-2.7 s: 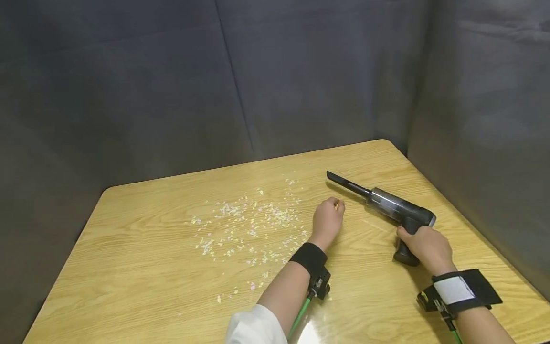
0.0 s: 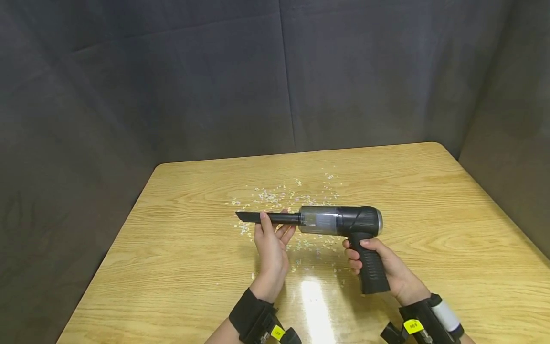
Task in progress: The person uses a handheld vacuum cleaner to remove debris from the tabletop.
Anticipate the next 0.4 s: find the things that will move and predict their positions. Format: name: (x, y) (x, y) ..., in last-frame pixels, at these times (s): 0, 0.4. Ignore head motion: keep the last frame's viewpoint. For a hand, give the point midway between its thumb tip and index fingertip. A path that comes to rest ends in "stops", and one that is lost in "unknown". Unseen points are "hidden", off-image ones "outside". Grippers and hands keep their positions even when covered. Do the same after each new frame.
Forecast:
black handheld vacuum cleaner: (339, 221) (354, 224)
left hand: (270, 211) (284, 210)
right hand: (350, 240) (362, 243)

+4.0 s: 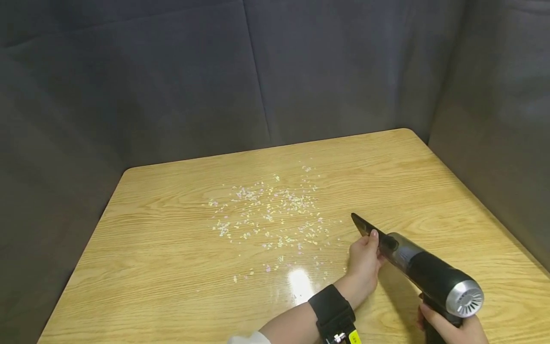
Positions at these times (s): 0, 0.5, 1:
black handheld vacuum cleaner: (418, 265) (410, 266) (404, 265)
left hand: (374, 228) (365, 231) (358, 231)

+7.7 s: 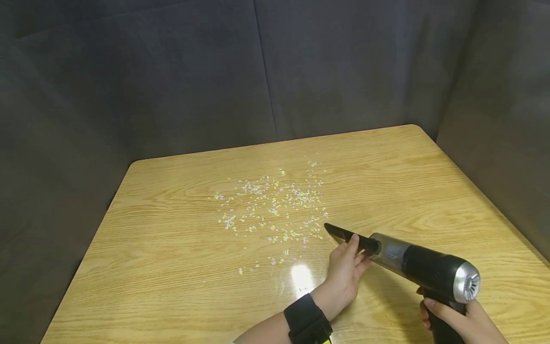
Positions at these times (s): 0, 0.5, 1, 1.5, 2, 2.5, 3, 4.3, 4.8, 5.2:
black handheld vacuum cleaner: (408, 260) (417, 266) (412, 270) (408, 266) (399, 259) (396, 258) (395, 251) (404, 259) (403, 252) (395, 246)
left hand: (356, 232) (360, 237) (356, 241) (354, 238) (347, 231) (346, 232) (348, 225) (352, 229) (356, 223) (353, 219)
right hand: (414, 288) (427, 297) (423, 298) (419, 297) (406, 285) (402, 285) (397, 276) (406, 287) (401, 280) (394, 274)

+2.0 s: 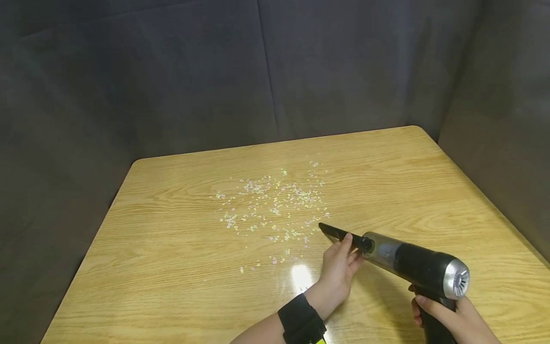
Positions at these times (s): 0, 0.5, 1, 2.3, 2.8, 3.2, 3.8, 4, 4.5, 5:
black handheld vacuum cleaner: (400, 259) (397, 259) (396, 252) (405, 259) (404, 253) (396, 247) (387, 239) (384, 235) (379, 230) (376, 223)
left hand: (349, 231) (347, 232) (349, 225) (353, 229) (357, 224) (354, 219) (350, 214) (348, 212) (347, 210) (347, 203)
right hand: (407, 285) (403, 286) (398, 277) (407, 287) (401, 280) (395, 274) (384, 264) (380, 261) (377, 256) (374, 248)

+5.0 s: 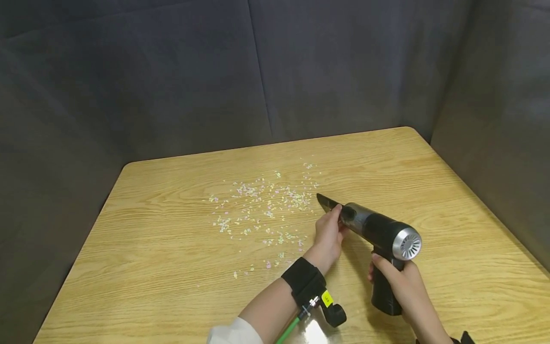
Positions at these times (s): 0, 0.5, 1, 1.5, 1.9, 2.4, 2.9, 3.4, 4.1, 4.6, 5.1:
black handheld vacuum cleaner: (370, 225) (361, 219) (361, 212) (361, 208) (353, 203) (343, 197) (348, 197) (353, 194) (348, 182) (344, 174) (345, 174)
left hand: (340, 205) (334, 202) (337, 197) (338, 192) (331, 189) (321, 185) (327, 184) (336, 179) (334, 170) (330, 163) (330, 163)
right hand: (368, 250) (360, 246) (359, 241) (359, 236) (352, 230) (342, 225) (346, 225) (351, 220) (344, 208) (340, 197) (342, 199)

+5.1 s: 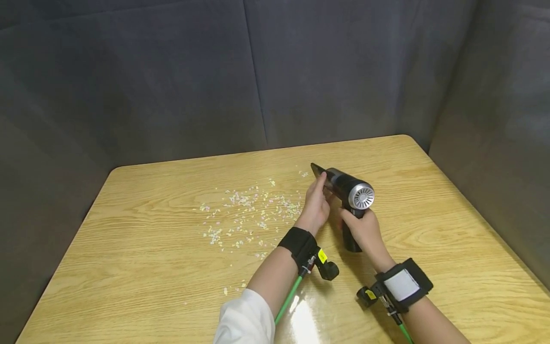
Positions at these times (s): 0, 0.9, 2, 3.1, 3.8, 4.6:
black handheld vacuum cleaner: (342, 184) (340, 193) (335, 190) (352, 212) (358, 223) (372, 233)
left hand: (326, 172) (317, 178) (312, 177) (318, 198) (322, 208) (332, 216)
right hand: (338, 211) (337, 218) (332, 217) (351, 240) (362, 249) (377, 260)

